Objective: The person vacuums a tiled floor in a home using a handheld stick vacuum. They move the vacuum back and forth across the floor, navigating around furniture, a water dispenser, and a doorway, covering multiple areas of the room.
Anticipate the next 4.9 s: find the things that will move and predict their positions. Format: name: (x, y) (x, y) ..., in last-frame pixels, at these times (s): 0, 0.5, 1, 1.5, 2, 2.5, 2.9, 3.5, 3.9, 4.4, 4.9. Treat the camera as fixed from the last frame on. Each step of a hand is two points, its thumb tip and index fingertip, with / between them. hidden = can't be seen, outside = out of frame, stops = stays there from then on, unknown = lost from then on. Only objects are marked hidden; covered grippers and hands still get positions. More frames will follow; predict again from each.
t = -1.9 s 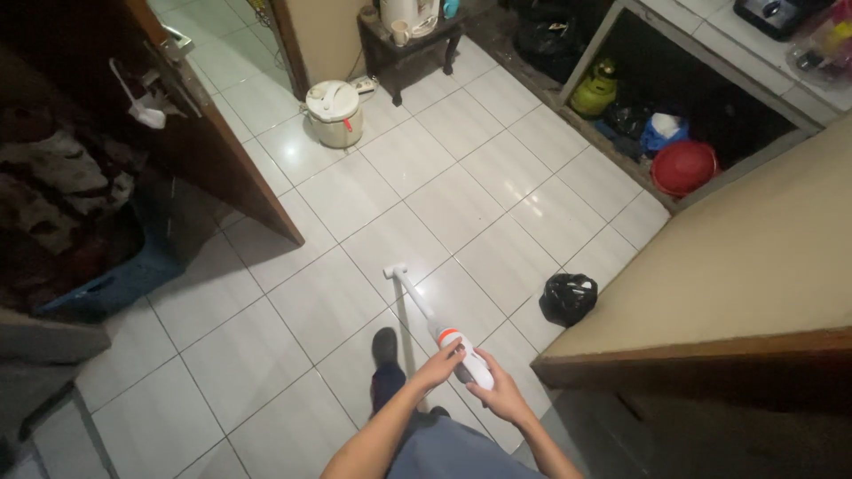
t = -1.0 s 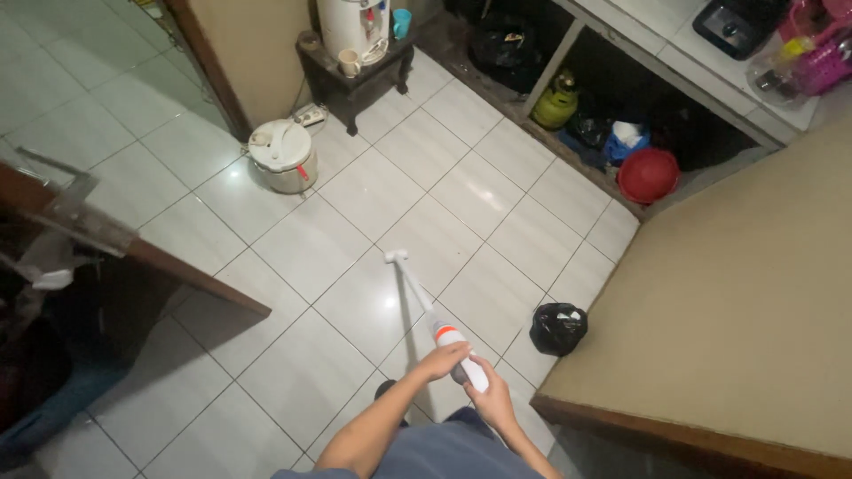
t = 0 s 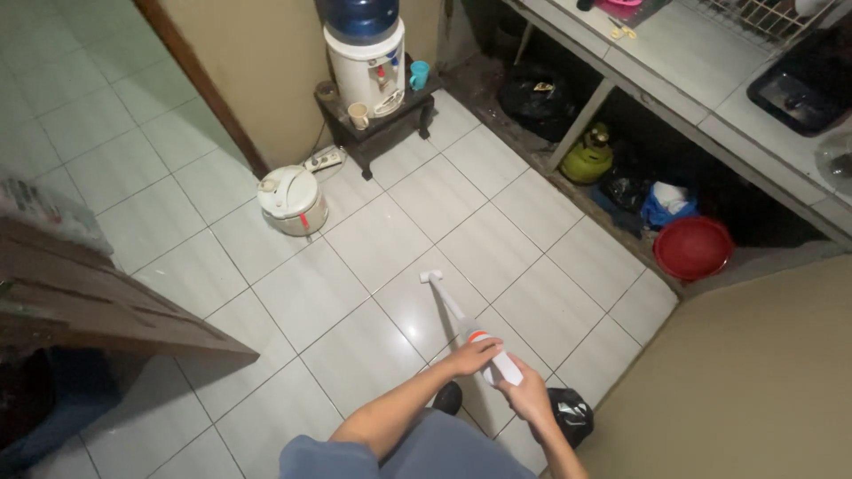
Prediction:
white stick vacuum with orange band: (473, 331) (495, 294) (508, 217) (524, 197) (513, 177) (521, 204) (449, 225) (357, 262) (368, 260) (297, 241) (229, 200)
left hand: (500, 348)/(503, 341) (522, 317)/(524, 311) (540, 232)/(539, 231) (566, 209)/(561, 216) (548, 178)/(539, 178) (557, 200)/(549, 203) (480, 211)/(468, 209) (405, 238)/(391, 239) (420, 246)/(397, 239) (347, 226)/(326, 233) (281, 175)/(284, 189)
right hand: (496, 382)/(502, 353) (518, 344)/(526, 318) (538, 253)/(543, 233) (589, 222)/(574, 201) (566, 197)/(552, 180) (593, 204)/(567, 189) (507, 218)/(482, 213) (406, 249)/(392, 251) (421, 248)/(400, 238) (345, 236)/(326, 228) (282, 200)/(256, 184)

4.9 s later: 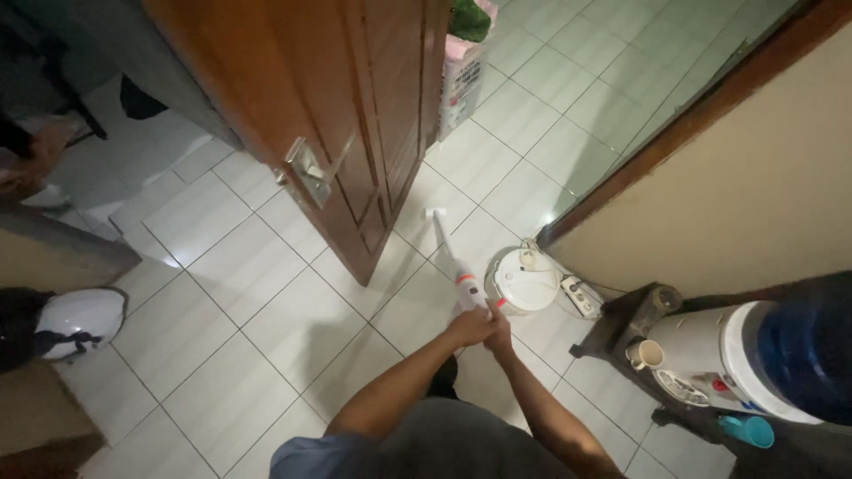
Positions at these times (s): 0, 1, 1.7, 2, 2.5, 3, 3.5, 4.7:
white stick vacuum with orange band: (462, 273) (457, 272) (372, 360) (365, 438) outside outside outside outside
left hand: (501, 323)/(490, 322) (477, 312)/(476, 304) (380, 402)/(391, 378) outside/(377, 474) outside outside outside outside
right hand: (477, 322)/(486, 295) (449, 315)/(468, 299) (323, 419)/(360, 400) outside outside outside outside outside

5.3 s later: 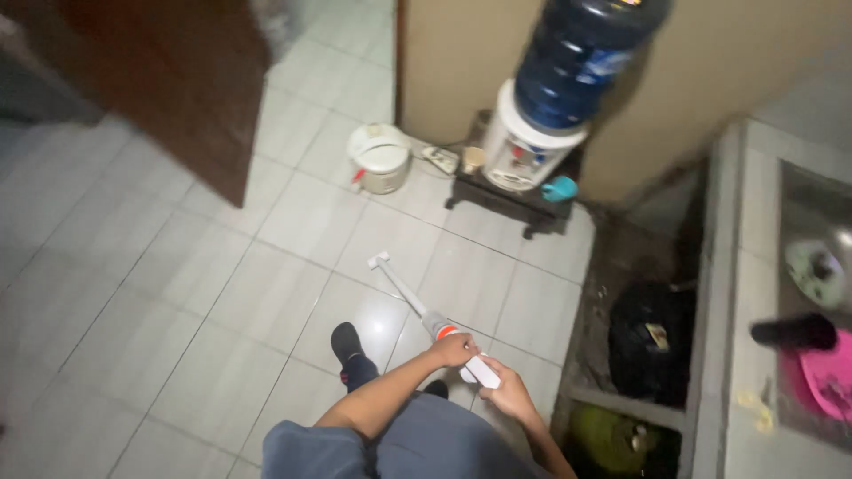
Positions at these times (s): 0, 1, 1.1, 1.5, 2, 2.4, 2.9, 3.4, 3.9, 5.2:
white stick vacuum with orange band: (439, 326) (268, 297) (249, 294) (188, 289) (113, 244) (57, 213) outside outside outside (176, 326)
left hand: (480, 349)/(471, 350) (315, 291)/(321, 292) (298, 291)/(303, 289) (233, 292)/(229, 288) (163, 240)/(157, 239) (104, 207)/(98, 212) outside/(3, 209) outside (8, 238)/(21, 235) (179, 365)/(201, 357)
right hand: (482, 392)/(476, 357) (318, 323)/(304, 299) (299, 321)/(286, 295) (242, 308)/(233, 284) (159, 256)/(151, 238) (111, 216)/(103, 205) (21, 220)/(21, 208) outside outside (119, 387)/(162, 376)

